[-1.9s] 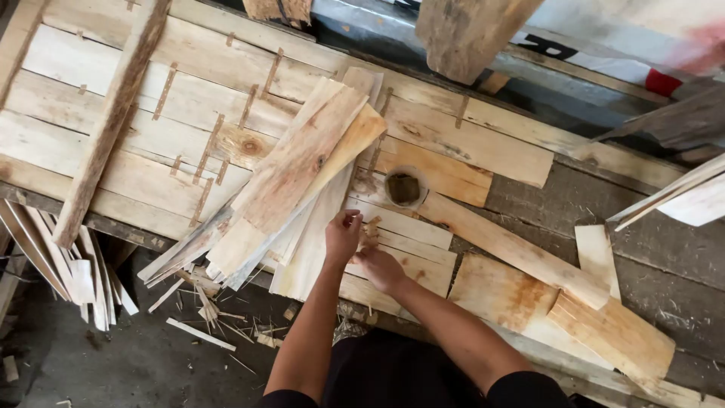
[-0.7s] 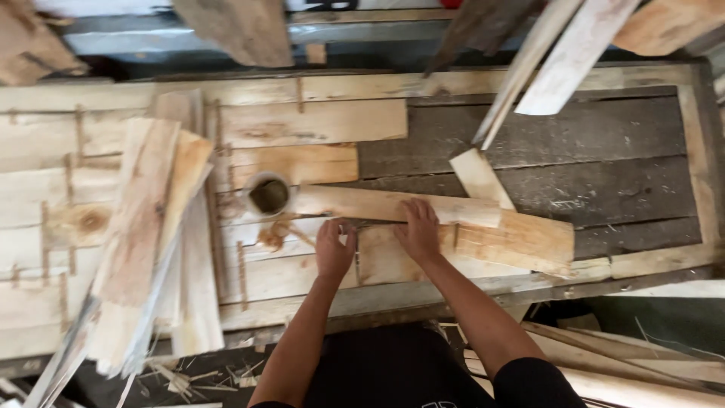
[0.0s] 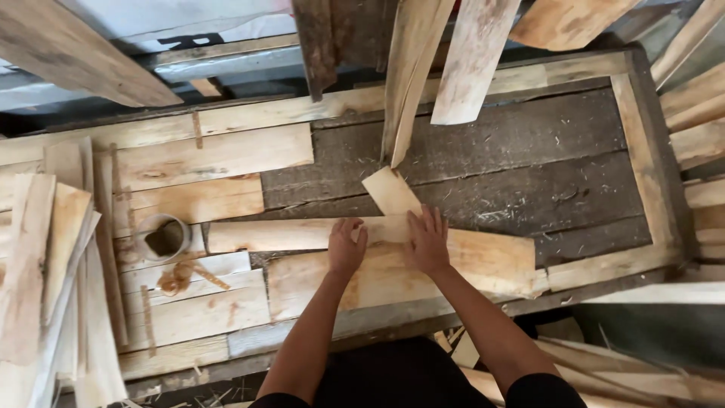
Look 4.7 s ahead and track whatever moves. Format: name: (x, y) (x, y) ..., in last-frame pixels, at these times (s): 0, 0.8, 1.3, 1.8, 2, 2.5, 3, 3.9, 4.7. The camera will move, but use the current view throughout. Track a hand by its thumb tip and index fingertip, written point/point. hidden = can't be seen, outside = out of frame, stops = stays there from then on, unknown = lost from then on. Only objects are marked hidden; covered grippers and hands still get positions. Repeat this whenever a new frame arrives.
veneer sheet with grey bark edge: (406, 74) (391, 60) (387, 64) (379, 108) (395, 149) (381, 200) (367, 229) (362, 251) (251, 247)
slim tan veneer strip: (421, 70) (417, 61) (413, 69) (409, 118) (417, 129) (397, 116) (356, 159) (395, 138) (395, 138)
wide brown-speckled veneer sheet: (476, 54) (464, 58) (462, 63) (476, 111) (432, 162) (417, 198) (408, 218) (439, 193) (439, 193)
left hand: (365, 227)/(361, 223) (396, 147)/(369, 132) (381, 143)/(374, 144) (397, 192)/(397, 186) (408, 223)/(409, 221) (413, 260)/(416, 258) (379, 241)/(382, 242) (345, 245)/(341, 237) (258, 262)/(255, 252)
right hand: (407, 239)/(410, 211) (456, 119)/(476, 104) (462, 107)/(462, 109) (471, 157)/(461, 152) (448, 194)/(438, 186) (435, 216)/(431, 209) (430, 228)/(425, 216) (387, 239)/(381, 220) (276, 256)/(275, 249)

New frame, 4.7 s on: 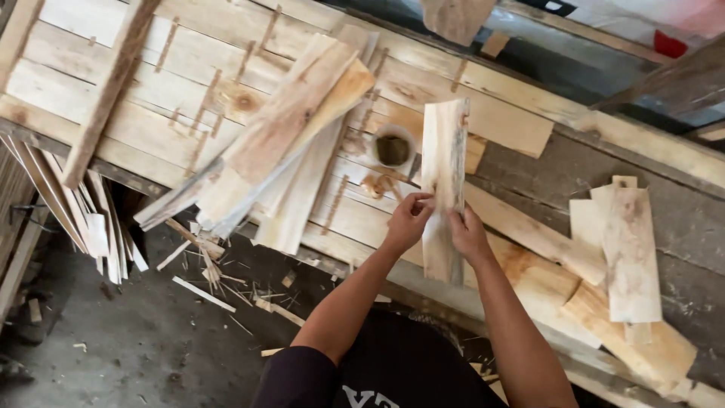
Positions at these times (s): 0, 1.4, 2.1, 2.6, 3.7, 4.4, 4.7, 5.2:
veneer sheet with grey bark edge: (444, 190) (355, 153) (291, 113) (256, 103) (260, 97) (265, 98) (244, 105) (244, 105)
red utility knife: hidden hidden hidden hidden (307, 169) (325, 190) (353, 207) (443, 259)
stack of long veneer sheets: (289, 138) (289, 138) (289, 138) (254, 135) (248, 126) (251, 125) (238, 125) (238, 125)
left hand: (431, 207)/(429, 197) (332, 168)/(331, 161) (294, 164)/(287, 140) (290, 170)/(258, 128) (294, 171)/(274, 130) (301, 181)/(279, 136) (330, 193)/(331, 172) (381, 256)/(383, 226)
right hand: (450, 209)/(446, 204) (361, 185)/(359, 181) (316, 151)/(333, 149) (314, 162)/(303, 166) (301, 177)/(320, 168) (317, 186)/(324, 188) (345, 206)/(347, 211) (436, 267)/(448, 256)

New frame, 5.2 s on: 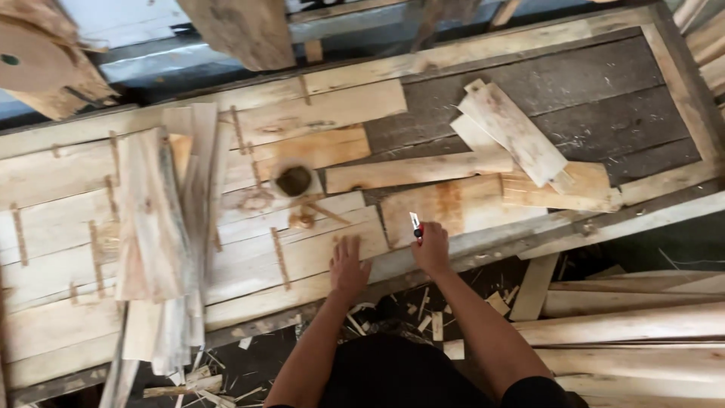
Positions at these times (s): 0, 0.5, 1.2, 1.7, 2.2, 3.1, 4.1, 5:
long narrow veneer strip: (419, 170) (419, 170) (419, 170) (419, 170) (437, 178) (428, 182) (397, 186) (397, 186)
slim tan veneer strip: (475, 86) (475, 86) (475, 86) (475, 86) (475, 86) (475, 86) (473, 103) (461, 118)
wide brown-speckled veneer sheet: (513, 134) (513, 134) (513, 134) (513, 134) (513, 134) (513, 134) (507, 149) (501, 155)
red utility knife: (418, 230) (430, 235) (436, 231) (442, 228) (482, 192) (505, 146) (509, 129) (504, 125)
wide veneer sheet with orange stain: (453, 207) (460, 206) (459, 210) (456, 217) stops
left hand: (370, 261)/(356, 236) (368, 263)/(357, 235) (375, 251)/(364, 243) (389, 226)/(390, 223) (435, 194)/(434, 187) (444, 184)/(431, 170) (464, 140)/(448, 131) (450, 151)/(445, 149)
right hand: (417, 240)/(420, 224) (431, 248)/(432, 220) (440, 242)/(441, 232) (445, 242)/(449, 237) (477, 198)/(483, 200) (496, 150)/(503, 150) (497, 138)/(508, 142) (495, 133)/(501, 137)

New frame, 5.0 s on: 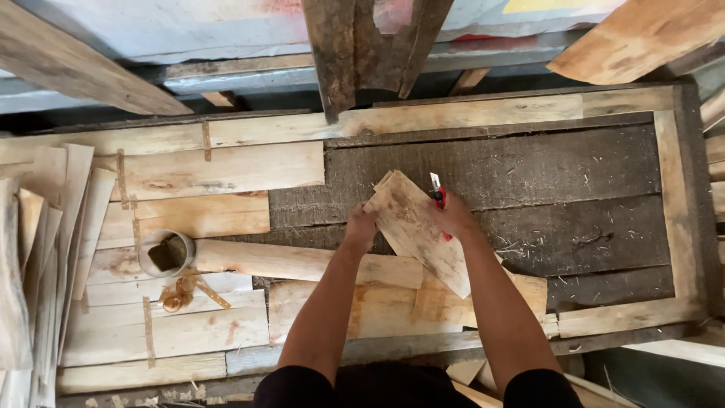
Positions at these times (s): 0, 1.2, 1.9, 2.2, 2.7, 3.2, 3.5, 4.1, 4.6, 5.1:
slim tan veneer strip: (384, 181) (480, 241) stops
wide brown-speckled veneer sheet: (425, 232) (405, 241) (392, 250) stops
red utility knife: (439, 196) (392, 202) (386, 209) (376, 202) (350, 185) (334, 159) (334, 158) (339, 168) (328, 157) (322, 154)
left hand: (379, 208)/(377, 203) (336, 244)/(328, 254) (315, 244)/(314, 241) (316, 221)/(314, 213) (325, 195)/(316, 171) (323, 189)/(316, 168) (322, 192)/(316, 167) (318, 182)/(308, 157) stops
right hand: (425, 204)/(435, 208) (385, 218)/(393, 209) (384, 218)/(390, 208) (373, 208)/(379, 200) (348, 196)/(354, 178) (335, 177)/(341, 146) (330, 177)/(341, 146) (339, 186)/(346, 159) (328, 176)/(335, 144) (323, 173)/(328, 139)

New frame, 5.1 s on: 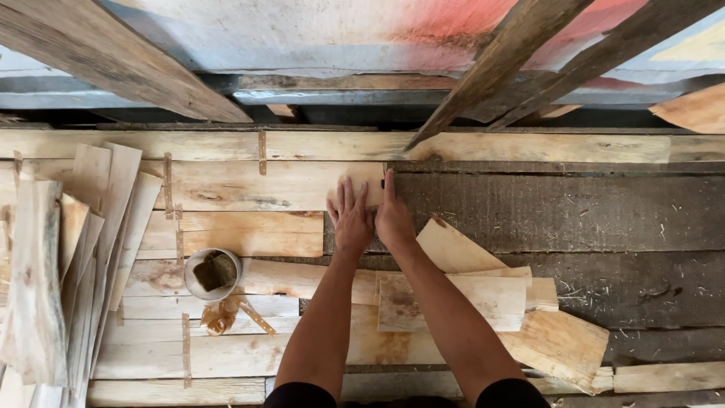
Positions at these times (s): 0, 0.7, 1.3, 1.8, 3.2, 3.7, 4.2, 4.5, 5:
red utility knife: (384, 184) (382, 186) (382, 192) (382, 197) hidden hidden (392, 214) (390, 188) (388, 187)
right hand: (381, 203)/(393, 169) (378, 207)/(392, 171) (380, 212)/(392, 178) (380, 217)/(391, 182) (379, 248)/(394, 210) (382, 259)/(396, 222) (388, 233)/(403, 199) (388, 206)/(401, 174) (386, 204)/(398, 170)

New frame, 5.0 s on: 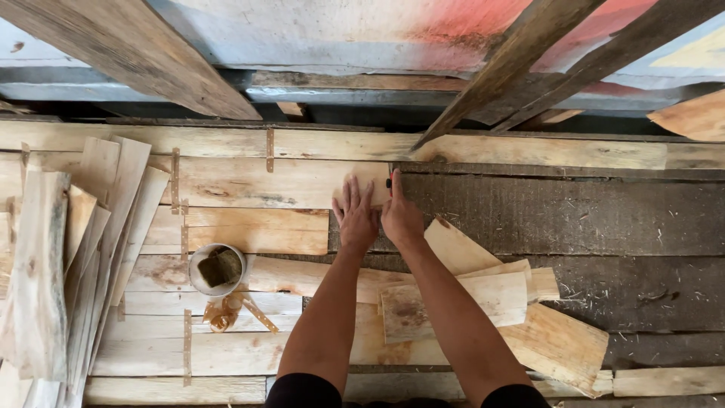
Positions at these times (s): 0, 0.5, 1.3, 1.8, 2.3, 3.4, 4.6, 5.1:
red utility knife: (390, 184) (389, 184) (390, 197) (391, 212) (394, 231) (394, 180) (393, 184) (392, 186)
right hand: (387, 201)/(400, 168) (386, 202)/(400, 170) (386, 219)/(400, 183) (387, 233)/(401, 197) (393, 251)/(404, 219) (391, 198)/(403, 166) (390, 200)/(402, 170) (388, 202)/(400, 172)

